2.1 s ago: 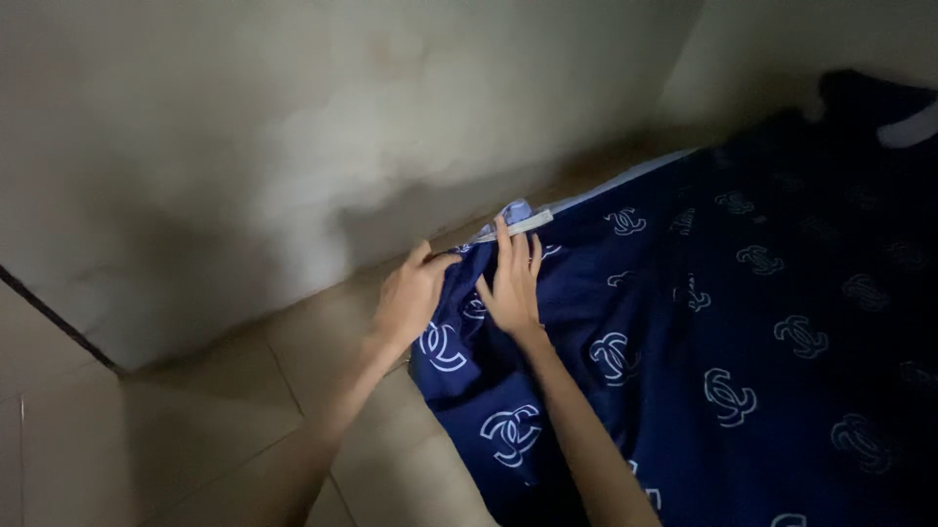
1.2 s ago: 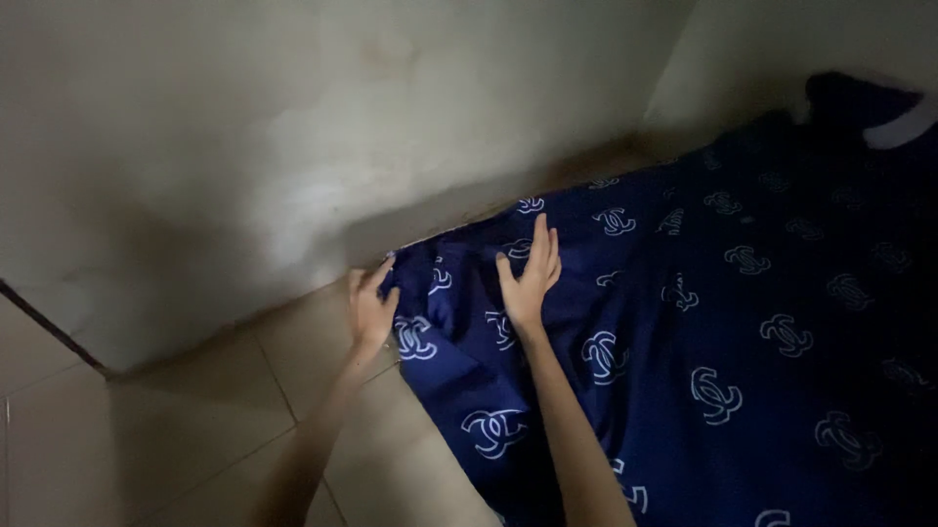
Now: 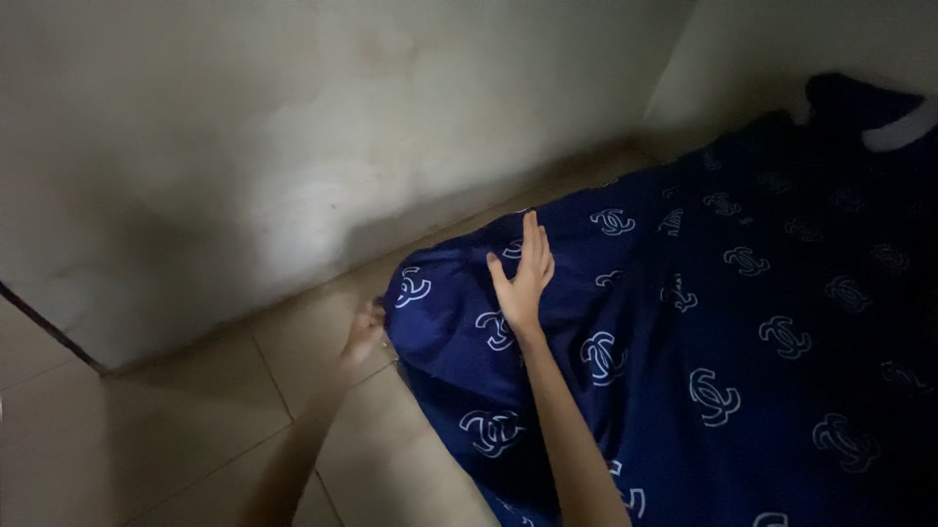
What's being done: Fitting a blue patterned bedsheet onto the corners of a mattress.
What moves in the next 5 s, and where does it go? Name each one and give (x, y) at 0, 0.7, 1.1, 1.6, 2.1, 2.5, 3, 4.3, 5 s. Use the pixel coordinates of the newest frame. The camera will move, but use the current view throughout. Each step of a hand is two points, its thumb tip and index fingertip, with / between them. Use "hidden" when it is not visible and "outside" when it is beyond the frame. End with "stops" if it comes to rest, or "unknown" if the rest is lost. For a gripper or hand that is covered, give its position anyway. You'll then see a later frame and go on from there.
navy bedsheet with white logo pattern: (693, 326) (695, 323) (697, 324) (678, 308) (652, 307) (659, 307) (657, 307) (663, 320) (669, 317)
left hand: (390, 313)/(393, 297) (422, 282)/(402, 266) (405, 264)/(400, 268) (411, 259)/(406, 237) (410, 223)/(413, 213) (409, 230)/(407, 230) (378, 206)/(376, 214) (529, 300)/(515, 268) (530, 284)/(525, 281)
right hand: (489, 256)/(530, 216) (479, 265)/(495, 225) (464, 278)/(466, 251) (479, 284)/(482, 252) (588, 309)/(604, 275) (598, 316)/(609, 281) (567, 362)/(569, 318) (608, 330)/(618, 290) (682, 343)/(700, 319)

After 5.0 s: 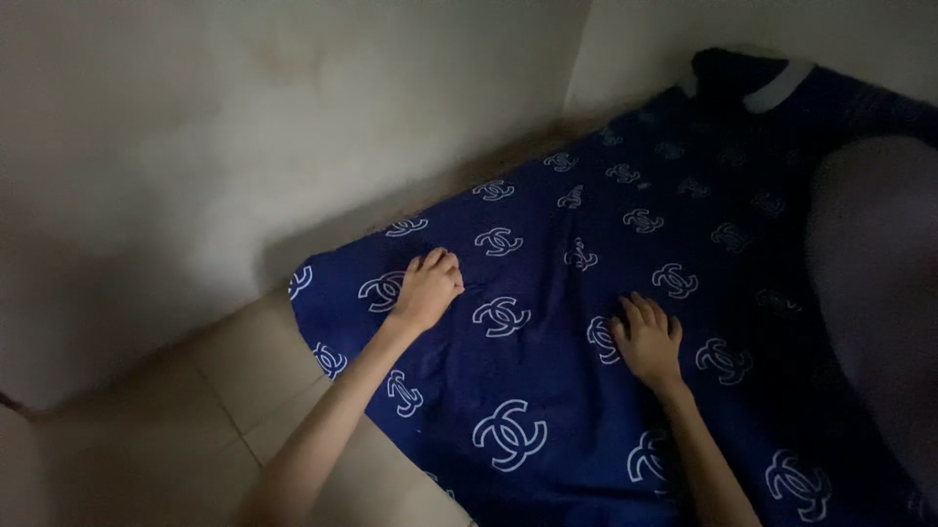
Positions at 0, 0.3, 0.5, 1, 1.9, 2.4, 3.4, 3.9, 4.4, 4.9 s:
navy bedsheet with white logo pattern: (595, 299) (596, 298) (595, 296) (599, 299) (585, 301) (592, 301) (582, 308) (584, 310) (580, 302) (574, 300)
left hand: (461, 290)/(455, 288) (445, 274)/(442, 261) (446, 274)/(439, 261) (380, 258)/(369, 248) (294, 257)/(290, 258) (279, 308)/(281, 295) (441, 430)/(470, 385) (458, 463)/(491, 402) (458, 460)/(496, 431) (485, 475)/(497, 469)
right hand: (613, 321)/(626, 296) (615, 325)/(626, 297) (616, 325)/(626, 298) (618, 326)/(629, 300) (595, 335)/(596, 303) (542, 394)/(530, 351) (471, 463)/(468, 436) unknown

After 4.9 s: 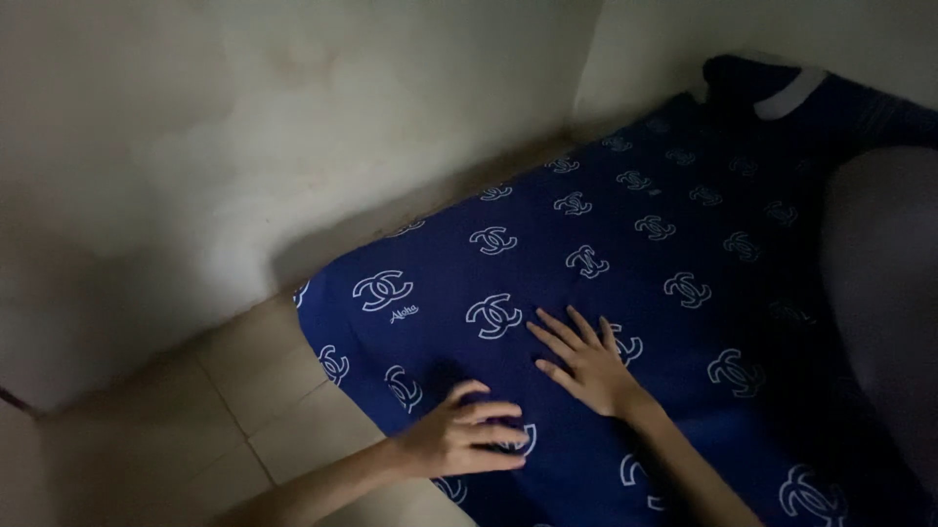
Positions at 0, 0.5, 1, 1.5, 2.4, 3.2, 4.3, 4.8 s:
left hand: (505, 472)/(517, 466) (519, 486)/(532, 469) (504, 318)/(504, 283) (506, 314)/(503, 279) (388, 265)/(378, 235) (527, 321)/(530, 295) (524, 319)/(527, 297) (516, 314)/(518, 312)
right hand: (538, 367)/(532, 328) (540, 373)/(535, 332) (544, 370)/(538, 330) (577, 305)/(587, 268) (552, 287)/(580, 253) (573, 283)/(572, 275) (546, 294)/(552, 269) (571, 288)/(579, 264)

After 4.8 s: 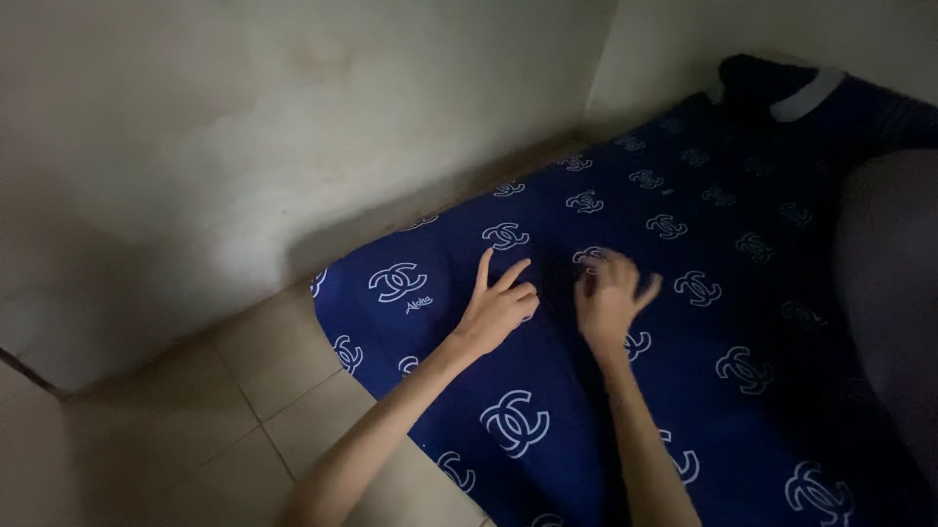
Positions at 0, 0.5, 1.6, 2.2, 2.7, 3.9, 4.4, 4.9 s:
navy bedsheet with white logo pattern: (607, 300) (603, 297) (604, 290) (603, 281) (602, 284) (607, 287) (612, 286) (614, 279)
left hand: (525, 311)/(528, 309) (515, 310)/(523, 292) (395, 243)/(377, 229) (392, 240)/(371, 228) (393, 242)/(373, 228) (448, 274)/(432, 242) (517, 340)/(517, 301) (517, 339)/(518, 296)
right hand: (581, 286)/(589, 262) (596, 281)/(619, 257) (457, 467)/(467, 401) (702, 358)/(717, 316) (558, 432)/(536, 406) (514, 349)/(514, 309) (524, 345)/(518, 316) (561, 321)/(566, 276)

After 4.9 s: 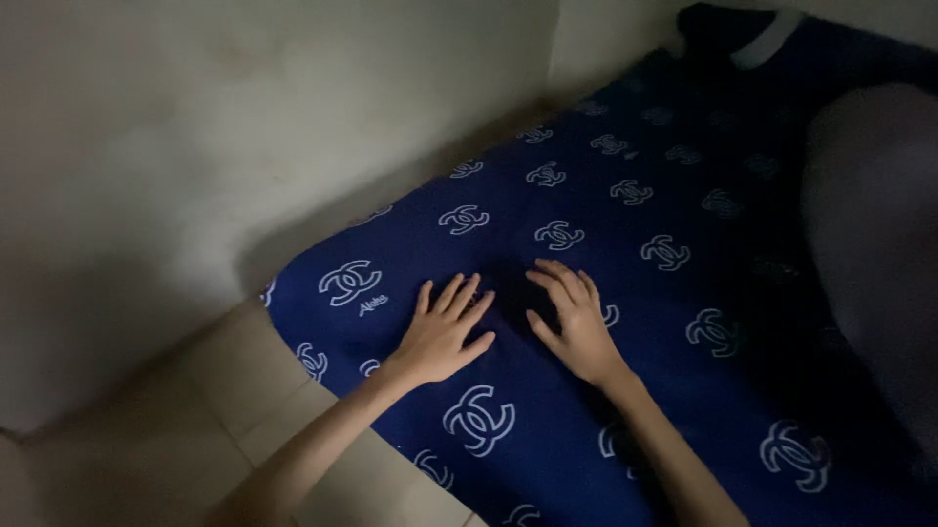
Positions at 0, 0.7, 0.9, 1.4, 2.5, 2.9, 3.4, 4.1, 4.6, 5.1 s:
navy bedsheet with white logo pattern: (575, 274) (551, 291) stops
left hand: (489, 338)/(488, 295) (471, 269)/(458, 218) (474, 272)/(464, 217) (505, 286)/(499, 232) (589, 301)/(593, 240) (661, 314)/(680, 240) (826, 391)/(881, 303) (844, 377)/(899, 285) outside outside
right hand: (529, 318)/(530, 272) (542, 302)/(562, 244) (535, 308)/(557, 248) (542, 290)/(580, 230) (617, 310)/(677, 253) (686, 333)/(765, 270) (846, 382)/outside (868, 373)/outside outside outside

